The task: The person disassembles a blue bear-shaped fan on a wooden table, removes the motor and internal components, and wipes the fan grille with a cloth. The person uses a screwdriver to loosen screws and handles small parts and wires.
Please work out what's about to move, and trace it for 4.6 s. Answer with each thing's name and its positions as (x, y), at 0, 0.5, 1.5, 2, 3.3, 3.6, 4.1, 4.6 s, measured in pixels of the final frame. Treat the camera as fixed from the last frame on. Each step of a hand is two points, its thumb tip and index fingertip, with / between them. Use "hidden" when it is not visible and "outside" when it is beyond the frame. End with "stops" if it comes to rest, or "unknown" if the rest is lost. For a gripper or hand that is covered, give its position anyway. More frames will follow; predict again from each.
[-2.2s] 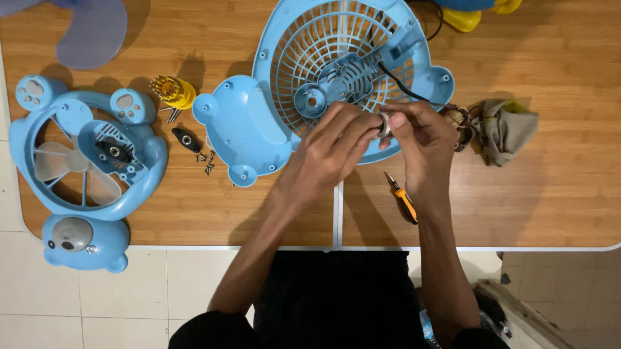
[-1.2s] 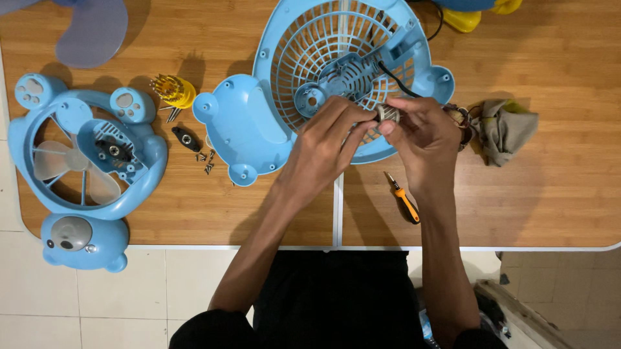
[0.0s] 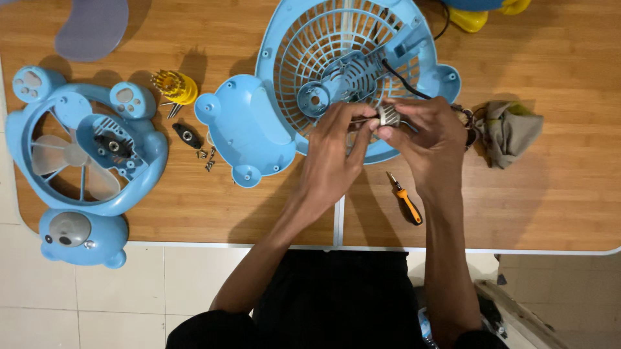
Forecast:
small black spacer: hidden hidden hidden hidden (350, 123) (357, 130) (368, 125) (356, 123)
left hand: (371, 124)/(369, 111) (371, 121)/(368, 110) (366, 131)/(361, 103) (358, 136)/(362, 114) (347, 129)/(345, 115) (353, 139)/(353, 121) (360, 135)/(361, 117) (351, 128)/(349, 115)
right hand: (384, 131)/(402, 113) (390, 120)/(401, 108) (390, 127)/(406, 103) (398, 118)/(395, 110) (390, 129)/(402, 105) (391, 126)/(395, 114) (389, 119)/(390, 109) (404, 115)/(403, 100)

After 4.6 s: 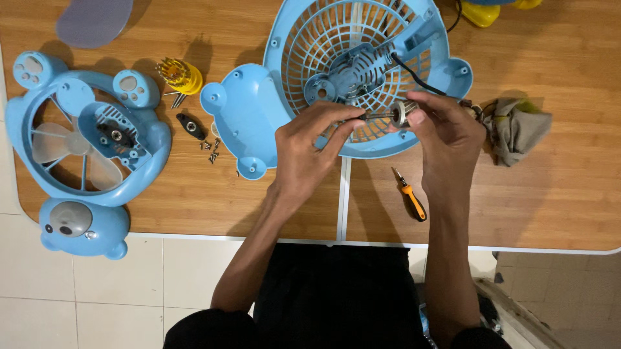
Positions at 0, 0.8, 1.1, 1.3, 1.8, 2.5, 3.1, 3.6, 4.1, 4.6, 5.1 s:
metal motor rotor with shaft: (405, 112) (398, 112) (393, 110) (390, 111) (386, 108) (418, 100) (402, 79) (407, 73) (415, 75) (395, 77) (285, 126)
small black spacer: (364, 116) (357, 117) (348, 115) (342, 114) (332, 112) hidden hidden hidden hidden hidden (203, 122)
left hand: (358, 122)/(357, 108) (351, 122)/(350, 108) (343, 120)/(342, 106) (339, 119)/(336, 107) (329, 118)/(326, 99) (315, 101)/(316, 89) (339, 84)/(351, 67) (338, 77)/(342, 76) (338, 79)/(339, 77) (340, 65)/(344, 58) (201, 126)/(196, 117)
right hand: (413, 110)/(413, 94) (405, 113)/(407, 94) (393, 123)/(407, 101) (393, 126)/(405, 102) (380, 123)/(401, 89) (414, 112)/(431, 84) (397, 92)/(414, 68) (400, 86)/(419, 60) (406, 86)/(425, 62) (391, 92)/(407, 68) (286, 140)/(289, 112)

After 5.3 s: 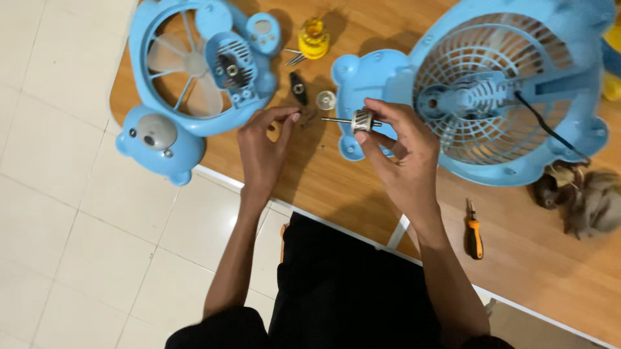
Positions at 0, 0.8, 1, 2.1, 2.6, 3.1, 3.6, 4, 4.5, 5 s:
metal motor rotor with shaft: (362, 120) (317, 114) (331, 110) (347, 110) (341, 114) (342, 117) (374, 112) (401, 118) (408, 122) (405, 124)
small black spacer: (300, 111) (283, 121) (285, 118) hidden (274, 126) stops
left hand: (296, 115)/(293, 107) (281, 130)/(278, 121) (276, 126)/(273, 117) (282, 123)/(279, 115) (274, 130)/(271, 120) (271, 132)/(268, 120) (369, 134)/(366, 99) (397, 137)/(399, 103) (405, 139)/(408, 105) (404, 142)/(404, 108)
right hand: (360, 134)/(368, 103) (318, 126)/(315, 98) (331, 121)/(338, 90) (347, 123)/(360, 98) (342, 125)/(353, 101) (342, 127)/(353, 103) (375, 128)/(389, 106) (414, 123)/(416, 113) (423, 119)/(425, 117) (420, 123)/(422, 119)

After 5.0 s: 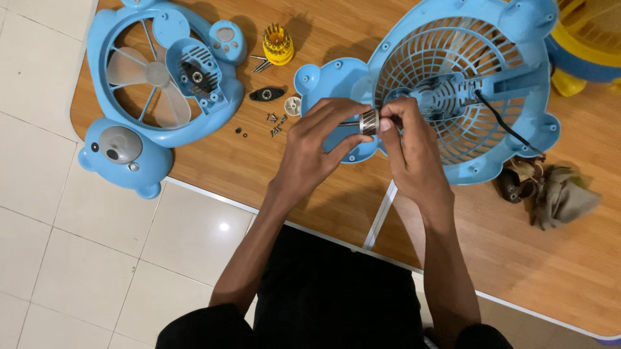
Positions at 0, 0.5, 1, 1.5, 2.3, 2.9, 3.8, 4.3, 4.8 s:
metal motor rotor with shaft: (369, 122) (372, 109) (381, 112) (380, 129) (377, 133) (376, 125) (369, 127) (367, 131) (369, 133)
left hand: (369, 140)/(365, 106) (371, 125)/(358, 110) (369, 122)/(376, 100) (364, 135)/(364, 127) (363, 136)/(358, 123) (362, 135)/(363, 115) (350, 138)/(348, 115) (352, 135)/(347, 124) (352, 139)/(350, 124)
right hand: (383, 120)/(385, 117) (361, 121)/(381, 93) (367, 130)/(400, 76) (372, 148)/(391, 104) (370, 149)/(382, 119) (369, 143)/(380, 114) (365, 144)/(375, 113) (362, 149)/(371, 118) (364, 152)/(372, 121)

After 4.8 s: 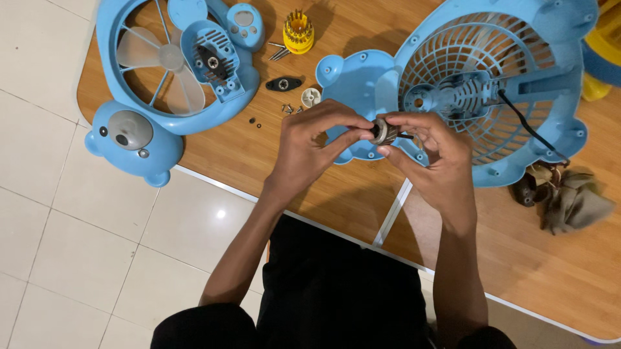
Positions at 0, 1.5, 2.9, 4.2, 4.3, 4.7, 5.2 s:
metal motor rotor with shaft: (385, 131) (381, 142) (365, 133) (278, 127) (275, 127) (266, 128) (262, 126)
small black spacer: (375, 130) (371, 140) (358, 133) (265, 130) (264, 128) hidden hidden
left hand: (368, 136)/(366, 121) (364, 146)/(366, 134) (348, 122)/(341, 128) (262, 136)/(257, 121) (261, 137)/(257, 125) (251, 128)/(249, 130) (246, 122)/(253, 136)
right hand: (378, 150)/(389, 119) (383, 157)/(385, 127) (366, 151)/(372, 119) (285, 142)/(279, 114) (280, 142)/(274, 116) (268, 140)/(260, 115) (266, 137)/(253, 121)

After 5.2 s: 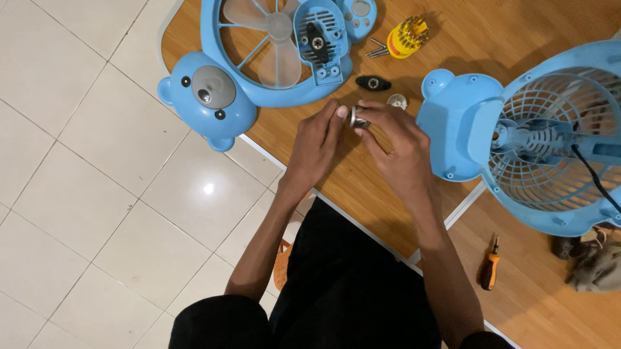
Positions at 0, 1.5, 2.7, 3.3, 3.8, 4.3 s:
metal motor rotor with shaft: (358, 117) (363, 119) (447, 141) (497, 165) (533, 195) (546, 200)
left hand: (343, 109)/(338, 123) (326, 121)/(328, 111) (433, 154)/(441, 133) (482, 174)/(496, 158) (522, 205)/(540, 194) (528, 196)/(543, 187)
right hand: (359, 130)/(359, 110) (363, 132)/(362, 110) (435, 155)/(466, 130) (479, 176)/(509, 159) (517, 201)/(537, 182) (533, 211)/(556, 192)

